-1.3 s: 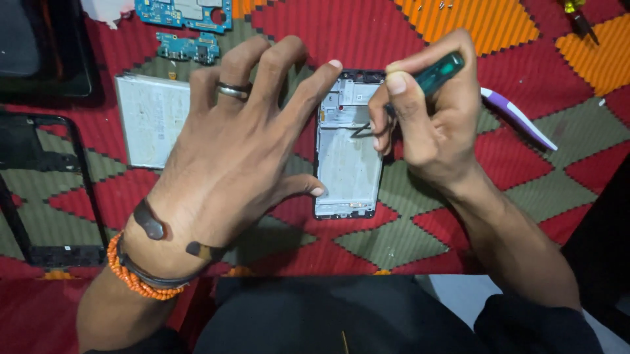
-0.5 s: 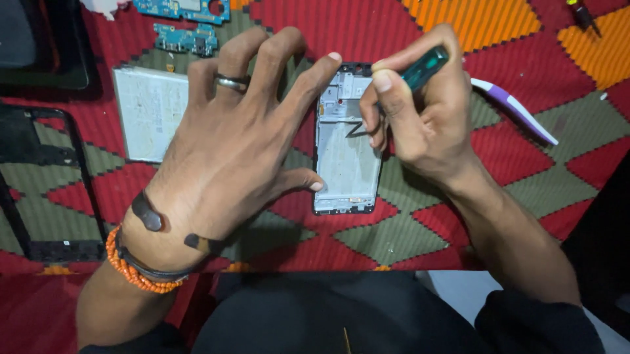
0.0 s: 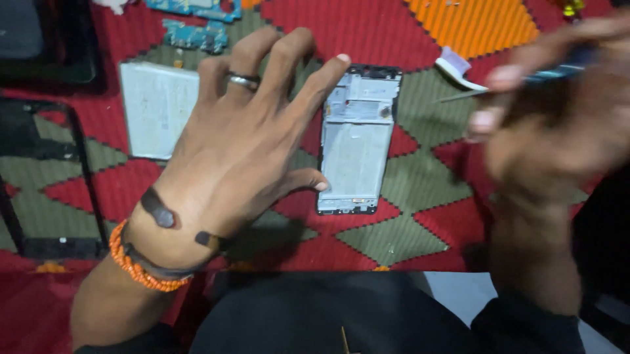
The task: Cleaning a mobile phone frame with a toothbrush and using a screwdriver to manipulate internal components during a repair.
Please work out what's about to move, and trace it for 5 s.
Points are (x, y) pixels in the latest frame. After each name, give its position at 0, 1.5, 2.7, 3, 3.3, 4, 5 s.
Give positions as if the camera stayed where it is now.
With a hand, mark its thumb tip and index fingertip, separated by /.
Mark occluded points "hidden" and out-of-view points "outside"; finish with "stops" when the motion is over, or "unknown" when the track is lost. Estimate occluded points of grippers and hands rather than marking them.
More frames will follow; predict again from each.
green-handled screwdriver: (514, 85) (408, 137) stops
right hand: (615, 65)/(575, 25) (406, 138)/(412, 128) (442, 125)/(411, 128) (450, 125)/(410, 121) (424, 123)/(407, 121) (451, 128)/(412, 125) (441, 119)/(408, 119)

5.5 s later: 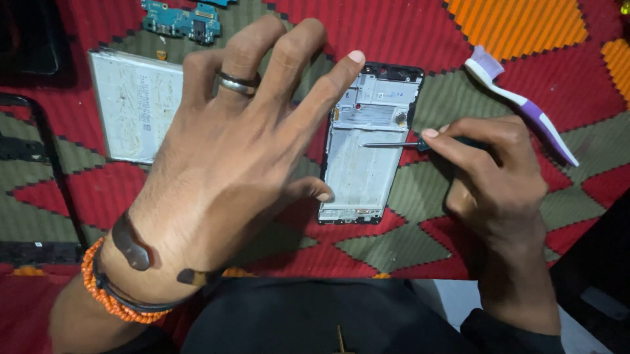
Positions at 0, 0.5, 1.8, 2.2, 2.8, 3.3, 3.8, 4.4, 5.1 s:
right hand: (464, 130)/(430, 132) (458, 134)/(434, 146) (458, 127)/(432, 128) (435, 142)/(433, 143) (448, 137)/(433, 128) (433, 145)/(434, 145) (460, 134)/(436, 146) (463, 123)/(437, 131) (435, 156)/(436, 140)

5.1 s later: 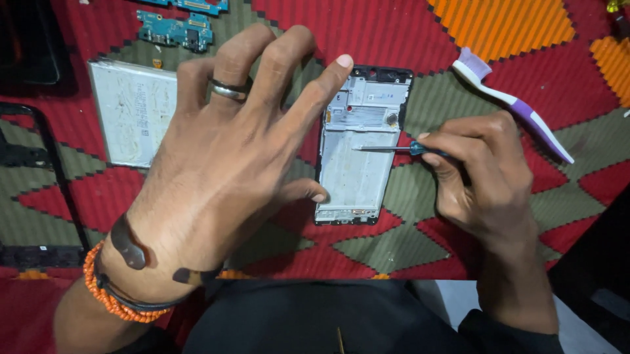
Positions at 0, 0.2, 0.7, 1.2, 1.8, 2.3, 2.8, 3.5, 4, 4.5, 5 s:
green-handled screwdriver: (418, 148) (418, 149) (414, 155) (416, 157) (416, 168) (430, 149) (423, 155) stops
right hand: (428, 153)/(429, 138) (430, 156)/(425, 137) (418, 160)/(419, 148) (428, 155)/(419, 150) (436, 166)/(415, 164) (443, 144)/(439, 139) (437, 137)/(425, 144) (442, 138)/(428, 146) (438, 140)/(427, 145) (438, 141)/(423, 144) (456, 134)/(423, 135)

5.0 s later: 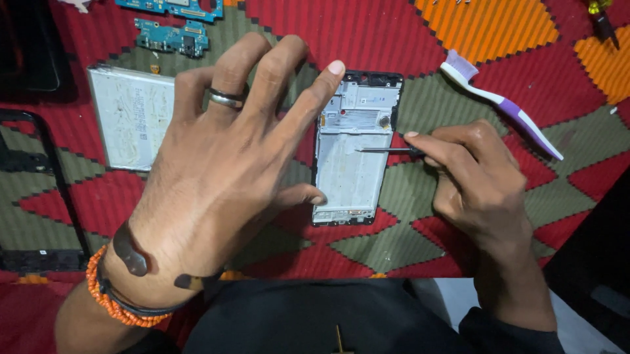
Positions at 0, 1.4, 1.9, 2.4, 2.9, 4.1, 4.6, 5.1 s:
right hand: (446, 134)/(414, 135) (454, 137)/(413, 134) (415, 167)/(425, 140) (445, 135)/(420, 133) (459, 140)/(426, 143) (423, 161)/(413, 133) (424, 152)/(419, 145) (421, 160)/(425, 148)

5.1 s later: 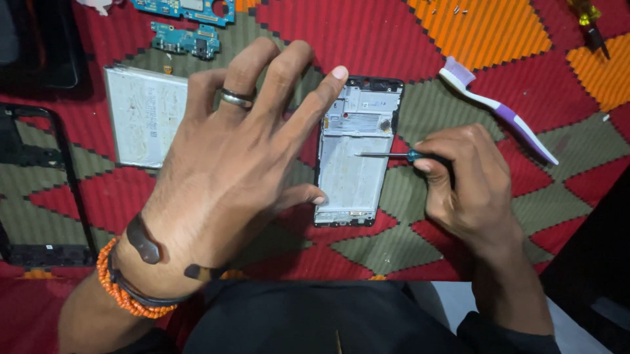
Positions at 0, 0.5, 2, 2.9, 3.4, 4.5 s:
right hand: (420, 162)/(423, 150) (404, 166)/(421, 151) (417, 161)/(418, 159) (425, 153)/(429, 151) stops

